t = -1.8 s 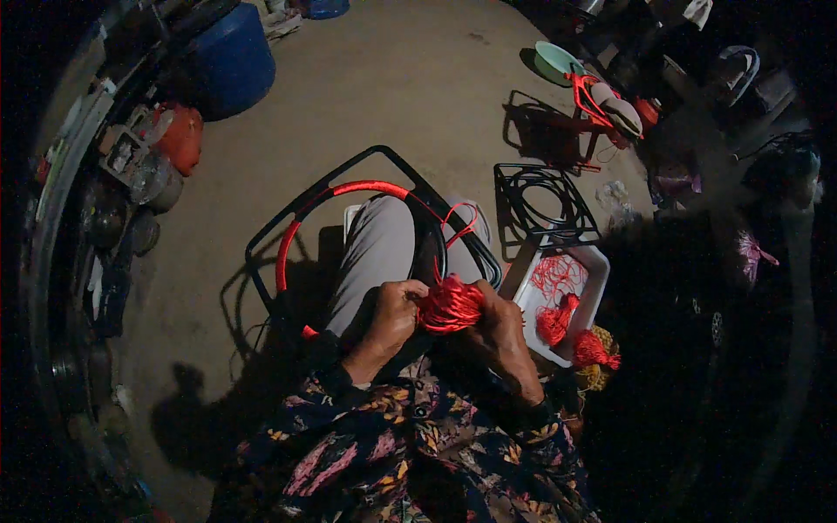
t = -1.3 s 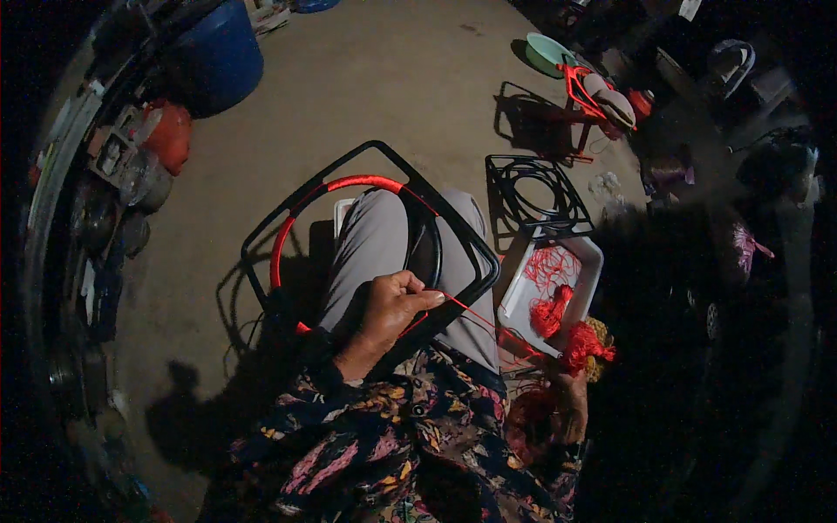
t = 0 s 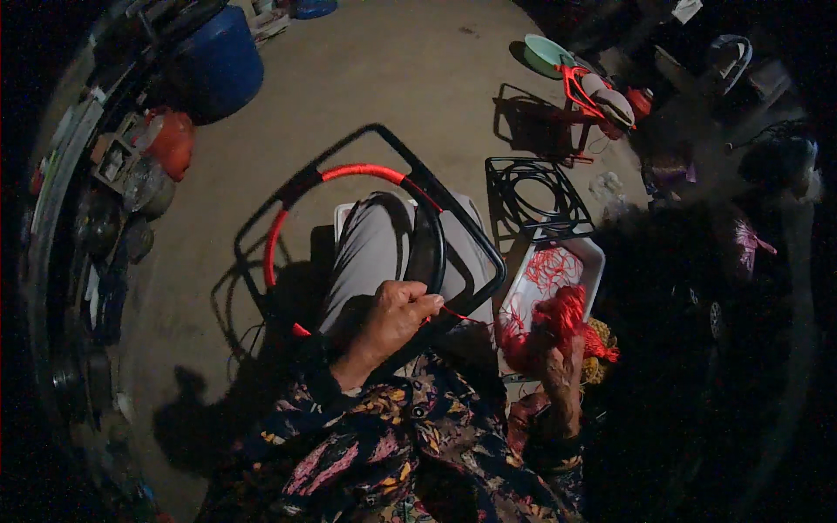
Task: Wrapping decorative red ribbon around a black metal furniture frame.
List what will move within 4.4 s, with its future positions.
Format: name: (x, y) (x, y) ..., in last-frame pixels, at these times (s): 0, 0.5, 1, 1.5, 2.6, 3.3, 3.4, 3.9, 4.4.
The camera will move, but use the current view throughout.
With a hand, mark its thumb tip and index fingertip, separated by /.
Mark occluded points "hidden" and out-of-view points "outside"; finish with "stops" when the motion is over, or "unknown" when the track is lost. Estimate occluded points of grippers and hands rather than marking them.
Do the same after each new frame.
black metal frame with red-wrapped ring: (364, 254) (347, 235) (346, 243) (357, 257) (366, 259) (363, 263) (366, 263) (364, 264) (345, 233)
bundle of red ribbon: (561, 318) (480, 273) (410, 248) (403, 254) (618, 354) (534, 332) (567, 335) (567, 320) (473, 271)
left hand: (439, 302)/(430, 308) (437, 303)/(425, 309) (432, 302)/(423, 307) (426, 312)/(411, 318) (437, 298)/(429, 313) (433, 293)/(431, 305) (430, 283)/(433, 297) (433, 293)/(434, 309) (443, 298)/(425, 307)
right hand: (544, 331)/(550, 307) (496, 289)/(496, 271) (453, 265)/(454, 218) (427, 261)/(422, 227) (609, 349)/(608, 340) (507, 359)/(511, 325) (540, 364)/(546, 337) (557, 355)/(561, 334) (493, 297)/(492, 283)

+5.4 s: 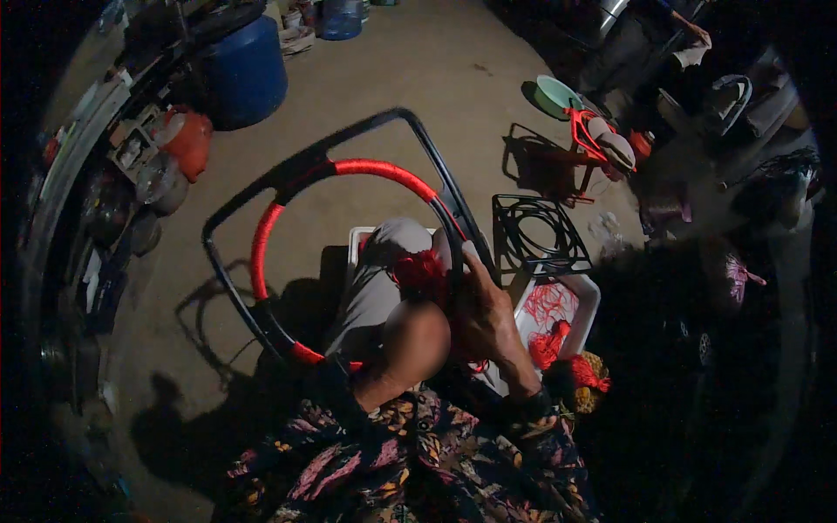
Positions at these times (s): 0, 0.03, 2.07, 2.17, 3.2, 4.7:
black metal frame with red-wrapped ring: (356, 255) (357, 260) (373, 282) (375, 282) (377, 283) (361, 273)
bundle of red ribbon: (420, 273) (420, 273) (487, 324) (469, 340) (558, 346) (417, 264)
right hand: (462, 302)/(471, 258) (463, 306)/(469, 261) (490, 353)/(490, 335) (472, 367)/(472, 345) (556, 384)/(560, 360) (442, 277)/(441, 257)

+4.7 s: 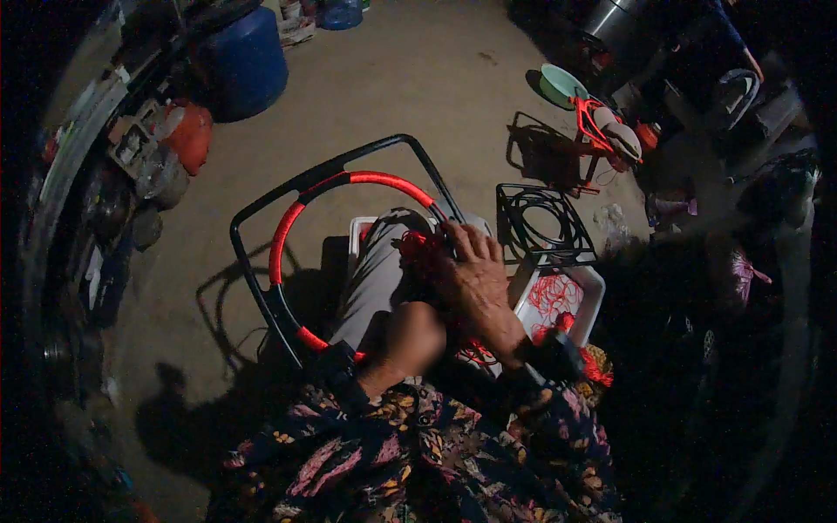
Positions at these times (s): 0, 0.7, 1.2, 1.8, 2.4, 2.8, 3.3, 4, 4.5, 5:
black metal frame with red-wrapped ring: (364, 264) (366, 274) (369, 272) (373, 274) (380, 275) (380, 276) (355, 252) (361, 271) (373, 270) (378, 274)
bundle of red ribbon: (421, 255) (581, 281) (585, 370) (544, 340) (553, 356) (522, 325) (442, 263) (415, 255) (486, 238) (583, 368)
left hand: (431, 327)/(421, 327) (431, 308)/(428, 307) (439, 305)/(430, 313) (440, 310)/(433, 311) (441, 309)/(440, 321) (453, 313)/(446, 324) (430, 316)/(421, 320) (427, 318)/(415, 323) (445, 315)/(448, 291) (451, 320)/(441, 333)
right hand: (446, 269)/(445, 249) (598, 281)/(569, 282) (595, 374)/(587, 370) (519, 360)/(522, 340) (547, 378)/(553, 366) (537, 363)/(546, 339) (468, 287)/(472, 270) (432, 273)/(437, 247) (504, 245)/(482, 247) (598, 370)/(583, 374)

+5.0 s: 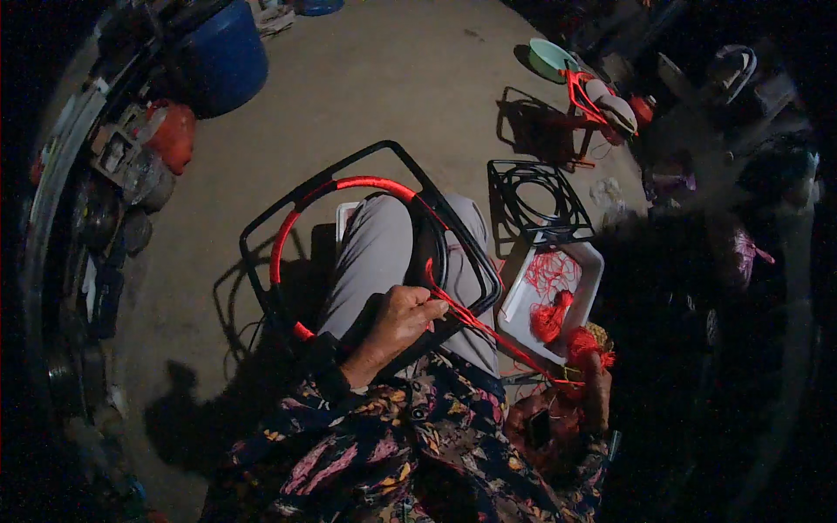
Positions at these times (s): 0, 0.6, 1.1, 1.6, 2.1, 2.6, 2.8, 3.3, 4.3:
black metal frame with red-wrapped ring: (365, 261) (350, 244) (355, 262) (360, 264) (377, 266) (381, 268) (381, 271) (340, 241) (348, 241)
bundle of red ribbon: (585, 349) (481, 324) (572, 341) (512, 316) (553, 308) (550, 329) (574, 336) (480, 306) (419, 255)
left hand: (443, 305)/(433, 319) (430, 296)/(419, 309) (432, 294)/(422, 309) (431, 287)/(433, 296) (434, 299)/(434, 307) (448, 319)/(448, 332) (451, 321)/(443, 333) (443, 306)/(421, 312) (435, 304)/(428, 307)
right hand: (599, 351)/(585, 354) (480, 338)/(489, 307) (558, 360)/(560, 347) (490, 340)/(494, 313) (529, 331)/(536, 313) (534, 351)/(536, 338) (560, 346)/(569, 324) (498, 336)/(496, 305) (462, 281)/(467, 259)

